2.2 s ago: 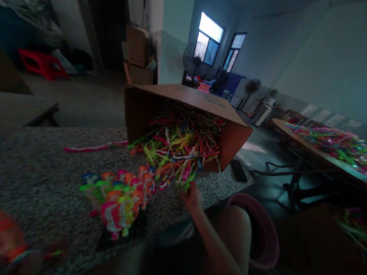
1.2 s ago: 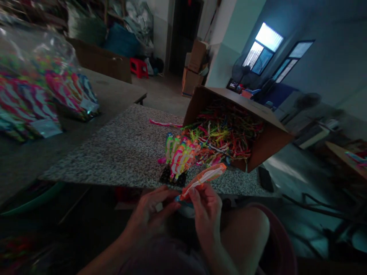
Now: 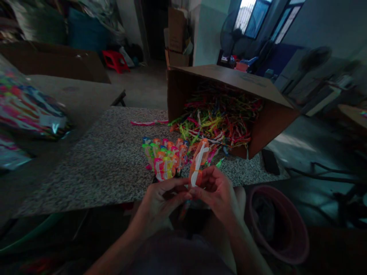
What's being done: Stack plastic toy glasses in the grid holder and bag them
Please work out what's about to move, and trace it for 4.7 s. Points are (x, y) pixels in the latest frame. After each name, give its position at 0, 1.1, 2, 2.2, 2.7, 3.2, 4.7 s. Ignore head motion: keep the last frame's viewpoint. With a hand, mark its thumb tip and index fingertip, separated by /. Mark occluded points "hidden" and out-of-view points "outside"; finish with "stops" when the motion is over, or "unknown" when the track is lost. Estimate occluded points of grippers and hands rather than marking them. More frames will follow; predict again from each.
orange and white toy glasses: (198, 163) (195, 161) (200, 164) (197, 168) (157, 179) hidden (155, 159)
green and white toy glasses: (219, 163) (219, 163) (219, 163) (219, 163) (219, 163) (219, 163) (184, 167)
left hand: (189, 197)/(192, 186) (213, 176)/(205, 179) (221, 181)/(212, 185) (217, 185)/(210, 188) unknown
right hand: (188, 194)/(197, 180) (217, 193)/(214, 184) (222, 197)/(219, 193) (219, 196)/(216, 195) (203, 199)/(200, 191) (228, 164)/(222, 162) (173, 179)/(176, 174)

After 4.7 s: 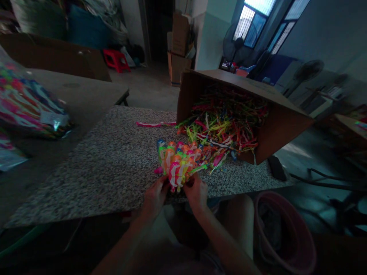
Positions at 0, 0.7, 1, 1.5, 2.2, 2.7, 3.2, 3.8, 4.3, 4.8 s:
green and white toy glasses: (196, 170) (192, 170) (193, 170) (195, 164) (200, 168) (197, 169) (197, 169) (185, 171) (185, 168) (185, 168)
right hand: (185, 183)/(187, 178) (186, 181)/(187, 180) (186, 183)/(189, 181) (193, 165)/(197, 162) (196, 170)/(198, 170) unknown

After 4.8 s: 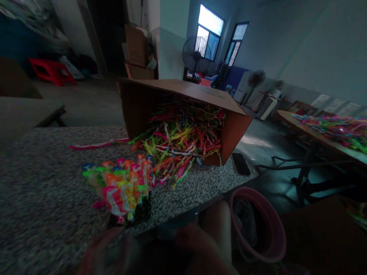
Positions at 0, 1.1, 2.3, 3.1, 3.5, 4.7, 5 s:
pink and white toy glasses: hidden outside (97, 199) (99, 189) (100, 193) stops
green and white toy glasses: hidden (173, 182) (154, 183) (145, 175) stops
blue and white toy glasses: hidden hidden (197, 161) (197, 161) (195, 160) outside (115, 269)
blue and white toy glasses: hidden hidden hidden hidden hidden (172, 194) (180, 174)
right hand: (176, 220)/(175, 217) (191, 185)/(187, 181) (143, 206)/(147, 199) (147, 200)/(149, 190) (199, 164)/(200, 162) (195, 184)/(185, 183) (186, 190)/(183, 185)

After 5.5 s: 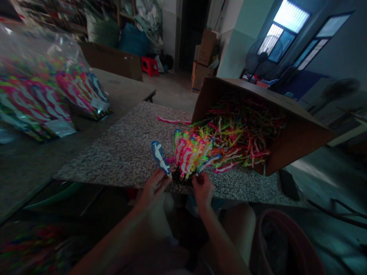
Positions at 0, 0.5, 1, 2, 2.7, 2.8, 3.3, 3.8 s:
blue and white toy glasses: (161, 158) (175, 159) (179, 150) (178, 149) hidden hidden hidden hidden
blue and white toy glasses: (209, 163) (202, 163) (200, 158) stops
yellow and white toy glasses: hidden hidden hidden (238, 157) (159, 155) (163, 154) (177, 154) (177, 151)
pink and white toy glasses: (225, 168) (225, 168) (225, 168) (224, 177) (220, 160) (219, 160) (207, 158) (202, 156)
left hand: (170, 179)/(171, 176) (174, 174)/(177, 170) (177, 170)/(176, 165) (225, 159)/(225, 158) (166, 177)/(165, 174) (167, 174)/(166, 171) (173, 169)/(175, 168) (173, 169)/(171, 161)
right hand: (195, 177)/(197, 176) (192, 176)/(194, 176) (193, 174)/(196, 168) (240, 177)/(234, 175) (200, 174)/(202, 171) (199, 173)/(201, 171) (196, 173)/(199, 167) (200, 175)/(203, 164)

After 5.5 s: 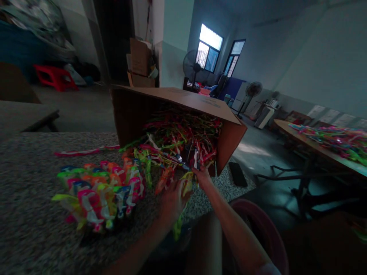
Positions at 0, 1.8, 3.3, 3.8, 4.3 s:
blue and white toy glasses: (182, 163) outside (72, 217) stops
blue and white toy glasses: (196, 159) (158, 218) (122, 202) stops
left hand: (188, 191)/(185, 182) outside (179, 199)/(176, 191) (178, 181)/(180, 183) unknown
right hand: (192, 168)/(192, 167) (137, 243)/(146, 226) (196, 175)/(189, 171) (211, 167)/(207, 163) (205, 177)/(208, 177)

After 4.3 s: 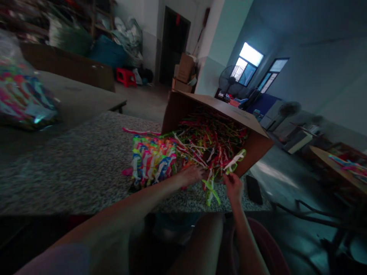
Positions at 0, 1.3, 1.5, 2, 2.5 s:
yellow and white toy glasses: (235, 162) (174, 173) stops
yellow and white toy glasses: hidden (126, 173) (131, 172) (135, 169) (132, 167)
right hand: (225, 175)/(226, 177) (161, 189)/(164, 190) (161, 189)/(163, 190) stops

